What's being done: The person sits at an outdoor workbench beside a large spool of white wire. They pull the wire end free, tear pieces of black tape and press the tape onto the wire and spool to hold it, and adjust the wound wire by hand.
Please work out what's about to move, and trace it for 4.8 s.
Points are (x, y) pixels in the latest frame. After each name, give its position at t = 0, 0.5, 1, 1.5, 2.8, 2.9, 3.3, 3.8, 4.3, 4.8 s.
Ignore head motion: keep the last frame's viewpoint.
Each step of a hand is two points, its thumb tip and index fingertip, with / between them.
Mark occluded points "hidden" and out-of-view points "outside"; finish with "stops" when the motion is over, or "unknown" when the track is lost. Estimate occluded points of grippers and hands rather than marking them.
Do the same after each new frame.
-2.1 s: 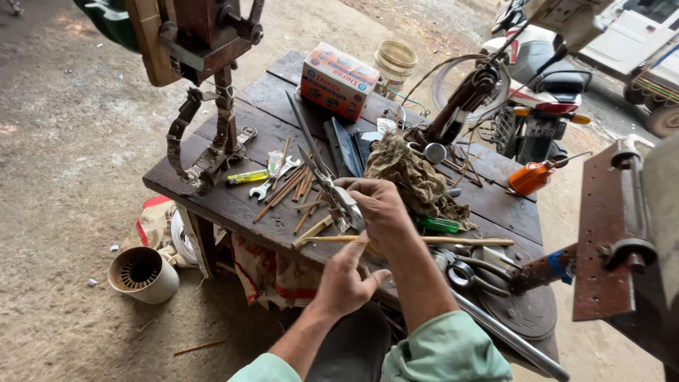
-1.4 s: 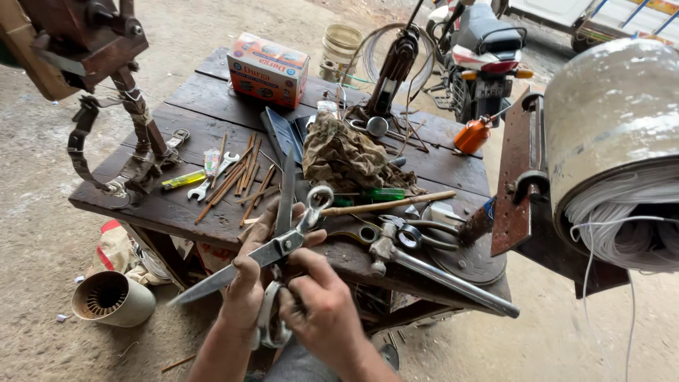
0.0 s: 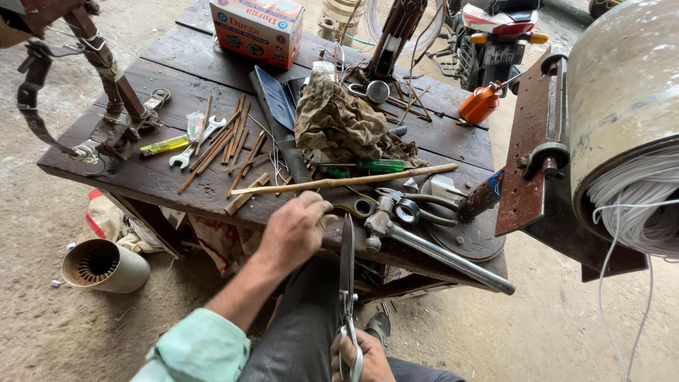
large metal scissors: (347, 298) (347, 300) (340, 287) (425, 225) (422, 205) stops
strip of black tape: hidden (329, 211) (320, 220) (316, 262) outside outside outside outside outside outside
long wooden stick: (345, 181) (345, 181) (350, 189) (332, 193) stops
yellow and black tape roll: (363, 207) (358, 205) (357, 210) (347, 221) stops
left hand: (336, 223)/(331, 215) (335, 210)/(335, 207) (327, 220)/(327, 216) (319, 265)/(319, 260) outside outside outside outside outside outside
right hand: (342, 337)/(336, 351) (355, 331)/(338, 347) (342, 319)/(337, 338) (417, 259)/(420, 267) outside outside outside outside outside outside

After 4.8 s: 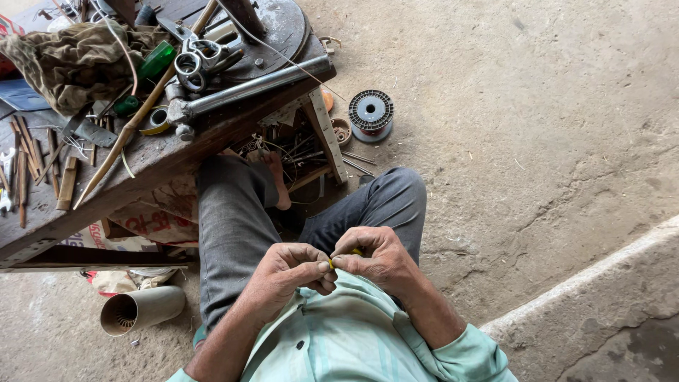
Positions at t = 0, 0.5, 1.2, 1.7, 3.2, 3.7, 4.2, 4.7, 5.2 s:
strip of black tape: (334, 261) (340, 260) (354, 260) (353, 265) (326, 284) (318, 292) (307, 297) stops
left hand: (322, 263)/(329, 268) (324, 266)/(332, 269) (331, 267)/(339, 269) (342, 267)/(349, 267) (318, 288)/(329, 287) (307, 300)/(321, 296) (306, 298)/(319, 297) (302, 301)/(312, 294) (307, 293)/(319, 291)
right hand: (339, 264)/(337, 260) (341, 268)/(341, 260) (358, 267)/(358, 259) (363, 265)/(364, 257) (329, 285)/(333, 275) (324, 292)/(328, 282) (307, 302)/(311, 290) (301, 304)/(306, 293) (304, 299)/(309, 288)

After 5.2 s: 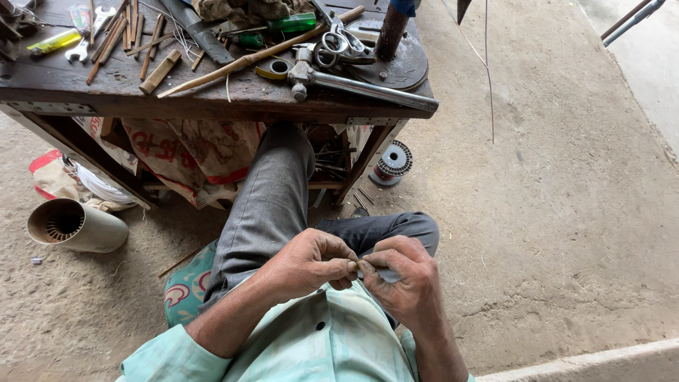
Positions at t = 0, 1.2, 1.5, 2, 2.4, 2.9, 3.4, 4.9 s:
strip of black tape: (358, 264) (357, 259) (358, 261) (353, 259) (355, 252) (350, 259) (355, 255) outside
yellow tape backing strip: hidden hidden hidden hidden hidden hidden (369, 252) (414, 183)
left hand: (355, 265)/(360, 269) (350, 260)/(354, 264) (353, 261)/(358, 264) (348, 263)/(350, 265) (345, 259)/(344, 259) (349, 268)/(343, 259) (342, 262)/(344, 257) (400, 105)/(429, 38)
right hand: (360, 266)/(368, 259) (359, 261)/(366, 255) (359, 264)/(367, 257) (355, 264)/(364, 256) (359, 262)/(361, 254) (357, 268)/(354, 257) (382, 256)/(377, 256) outside

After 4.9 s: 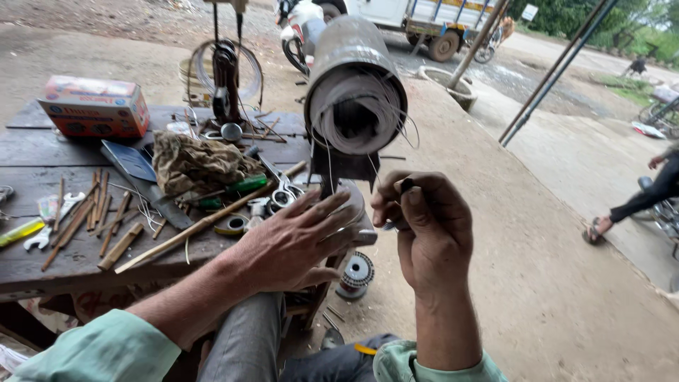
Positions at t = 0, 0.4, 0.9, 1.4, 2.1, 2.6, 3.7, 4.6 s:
strip of black tape: (404, 191) (376, 140) (381, 154) (357, 137) (358, 136) (353, 141) (356, 145) (345, 123)
white wire end: (404, 133) (404, 133) (390, 124) (390, 137) (390, 136) (390, 136) (383, 147) (375, 174)
left hand: (342, 276)/(355, 222) (331, 143)/(329, 99) (340, 129)/(368, 103) (345, 138)/(349, 121) (348, 140)/(361, 126) (341, 142)/(352, 123) (340, 142)/(346, 130) (344, 150)/(345, 131)
right hand: (414, 195)/(404, 186) (385, 144)/(378, 130) (401, 149)/(392, 135) (371, 150)/(367, 141) (366, 151)/(361, 141) (363, 160)/(358, 147) (374, 164)/(363, 155) (345, 102)/(345, 122)

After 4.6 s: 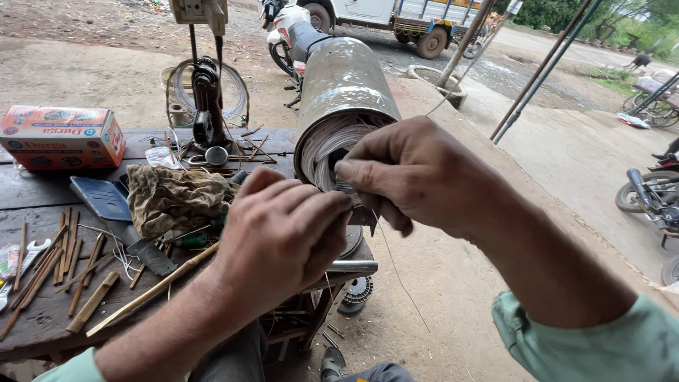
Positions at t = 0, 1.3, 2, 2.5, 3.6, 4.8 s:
strip of black tape: (348, 191) (326, 192) (361, 227) (321, 172) (331, 170) (347, 218)
white wire end: (384, 239) (342, 218) (338, 217) (343, 211) (344, 222) (350, 228)
left hand: (347, 223)/(348, 200) (336, 171)/(337, 192) (344, 238)/(350, 218) (338, 180)/(338, 171) (343, 185)/(339, 193) (338, 213)/(341, 165)
right hand: (347, 167)/(348, 188) (361, 232)/(350, 213) (369, 225)/(361, 211) (354, 228)/(352, 207) (354, 242)/(357, 211) (366, 242)/(358, 222)

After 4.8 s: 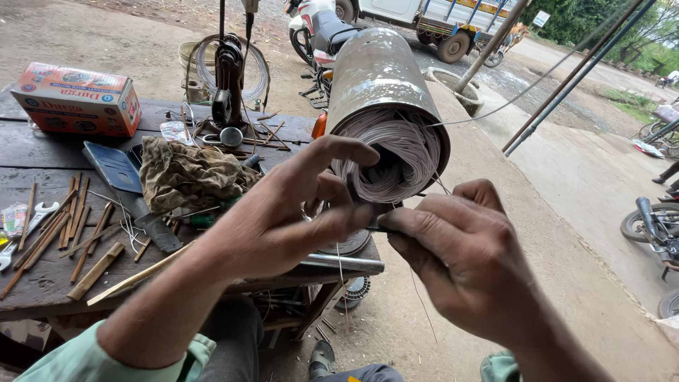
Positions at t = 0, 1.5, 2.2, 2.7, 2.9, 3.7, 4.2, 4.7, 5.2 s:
strip of black tape: (378, 218) (372, 205) (387, 222) (372, 200) (379, 222) (382, 203) (384, 258) (373, 210) (387, 238)
white wire end: (378, 228) (374, 221) (372, 220) (364, 225) (366, 229) (371, 222) (364, 221) (365, 230) (379, 225)
left hand: (372, 212)/(378, 162) (365, 182)/(362, 178) (368, 249)/(374, 236) (376, 203)/(375, 199) (355, 234)/(370, 178) (377, 196)/(369, 188) (382, 244)/(386, 225) (380, 212)/(378, 207) (372, 250)/(385, 241)
right hand: (393, 245)/(387, 222) (394, 239)/(391, 217) (404, 231)/(389, 216) (388, 249)/(378, 224) (400, 251)/(393, 229) (398, 241)/(393, 213) (408, 237)/(397, 223) (383, 249)/(378, 222) (405, 241)/(393, 225)

